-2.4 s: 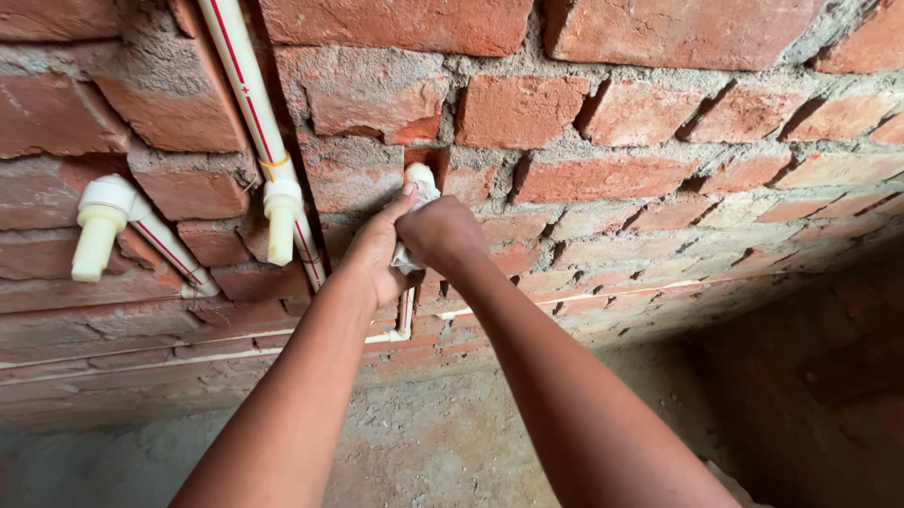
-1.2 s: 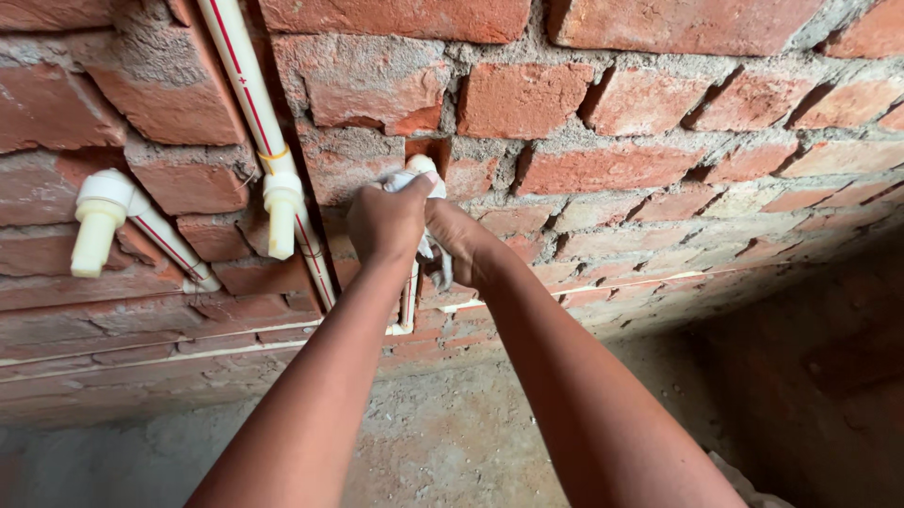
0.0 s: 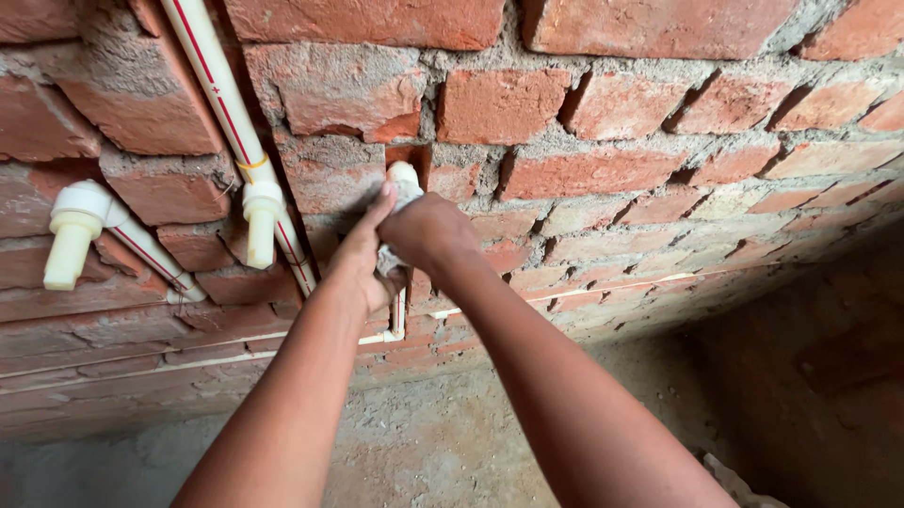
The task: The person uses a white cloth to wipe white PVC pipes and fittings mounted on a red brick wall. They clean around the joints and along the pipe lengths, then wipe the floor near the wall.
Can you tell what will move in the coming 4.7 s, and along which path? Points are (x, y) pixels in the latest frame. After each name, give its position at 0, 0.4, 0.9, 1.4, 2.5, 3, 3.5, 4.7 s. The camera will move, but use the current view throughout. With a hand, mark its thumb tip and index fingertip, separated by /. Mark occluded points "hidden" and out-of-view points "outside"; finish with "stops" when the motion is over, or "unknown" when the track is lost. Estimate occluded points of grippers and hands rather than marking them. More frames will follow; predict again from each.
white cloth: (393, 233) (397, 205) (403, 189) (365, 217) outside outside outside outside
left hand: (391, 184)/(403, 217) (397, 180)/(390, 209) (398, 173)/(384, 199) (336, 222)/(336, 236) outside outside outside outside
right hand: (382, 213)/(411, 231) (387, 218)/(394, 233) (393, 204)/(416, 210) (358, 262)/(398, 196) outside outside outside outside

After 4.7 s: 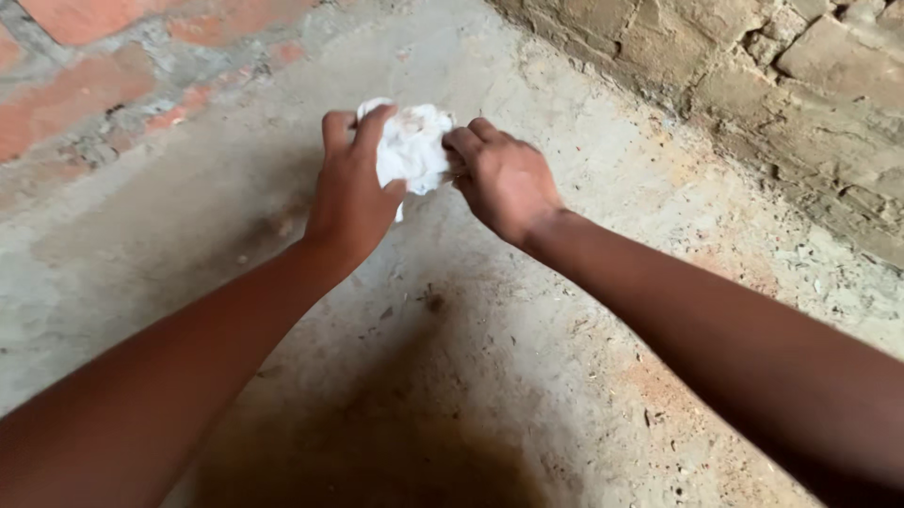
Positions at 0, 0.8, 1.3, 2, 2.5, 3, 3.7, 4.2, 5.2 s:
white cloth: (411, 148) (412, 192) (353, 226) (473, 209) (381, 230) (458, 239) (387, 252) (445, 209) (425, 211)
left hand: (399, 189)/(390, 111) (410, 219)/(386, 179) (336, 248)/(323, 219) (453, 244)/(453, 207) (366, 247)/(355, 219) (445, 265)/(434, 247) (365, 268)/(357, 247) (423, 238)/(415, 212) (420, 252)/(403, 236)
right hand: (457, 178)/(452, 147) (452, 196)/(431, 175) (398, 258)/(372, 235) (519, 225)/(493, 203) (431, 246)/(403, 231) (497, 242)/(479, 228) (433, 260)/(415, 249) (484, 228)/(464, 202) (465, 240)/(449, 198)

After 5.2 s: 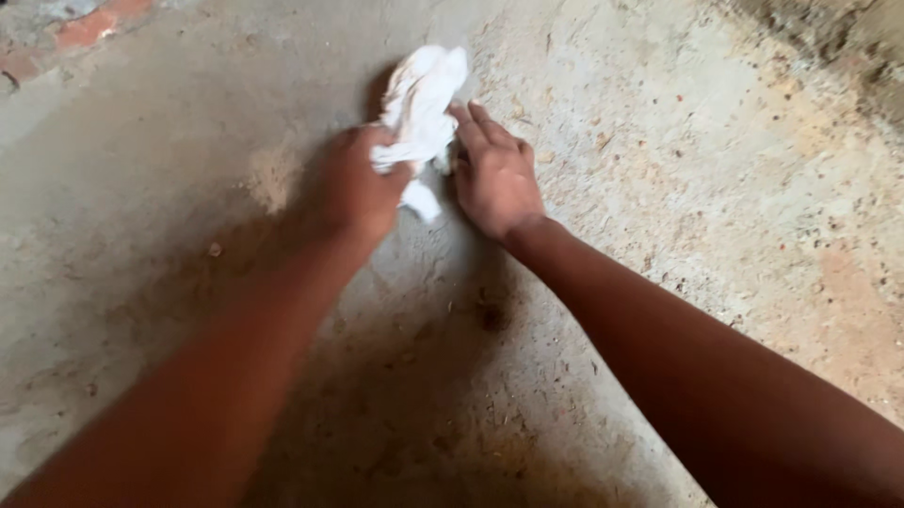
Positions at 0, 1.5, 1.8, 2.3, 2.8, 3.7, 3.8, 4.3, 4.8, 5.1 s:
white cloth: (422, 116) (518, 169) (499, 185) (522, 202) (556, 202) (592, 215) (602, 220) (492, 170) (523, 186) (574, 215)
left hand: (401, 169)/(386, 142) (504, 215)/(494, 185) (466, 213)/(465, 192) (494, 226)/(490, 211) (523, 216)/(509, 208) (550, 216)/(541, 211) (560, 225)/(561, 215) (441, 174)/(440, 149) (492, 218)/(489, 183) (546, 213)/(526, 196)
right hand: (463, 168)/(458, 105) (547, 181)/(531, 156) (517, 220)/(506, 188) (549, 230)/(535, 199) (574, 238)/(573, 201) (612, 243)/(601, 213) (614, 252)/(614, 218) (486, 212)/(500, 168) (555, 217)/(548, 196) (600, 233)/(588, 205)

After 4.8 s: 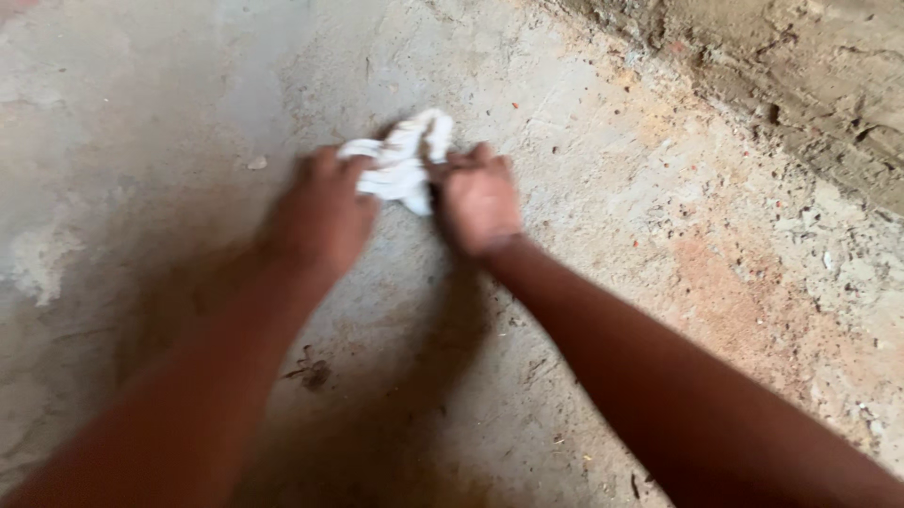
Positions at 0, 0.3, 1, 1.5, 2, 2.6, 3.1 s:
white cloth: (400, 162) (463, 180) (332, 197) (453, 221) (367, 197) (463, 213) (433, 202)
left hand: (370, 205)/(360, 168) (425, 187)/(407, 172) (288, 212)/(289, 185) (393, 242)/(408, 219) (318, 200)/(326, 181) (406, 236)/(428, 215) (393, 210)/(373, 196)
right hand: (445, 187)/(434, 167) (498, 194)/(480, 167) (390, 213)/(365, 189) (493, 250)/(473, 216) (398, 237)/(396, 204) (513, 228)/(494, 199) (477, 227)/(470, 188)

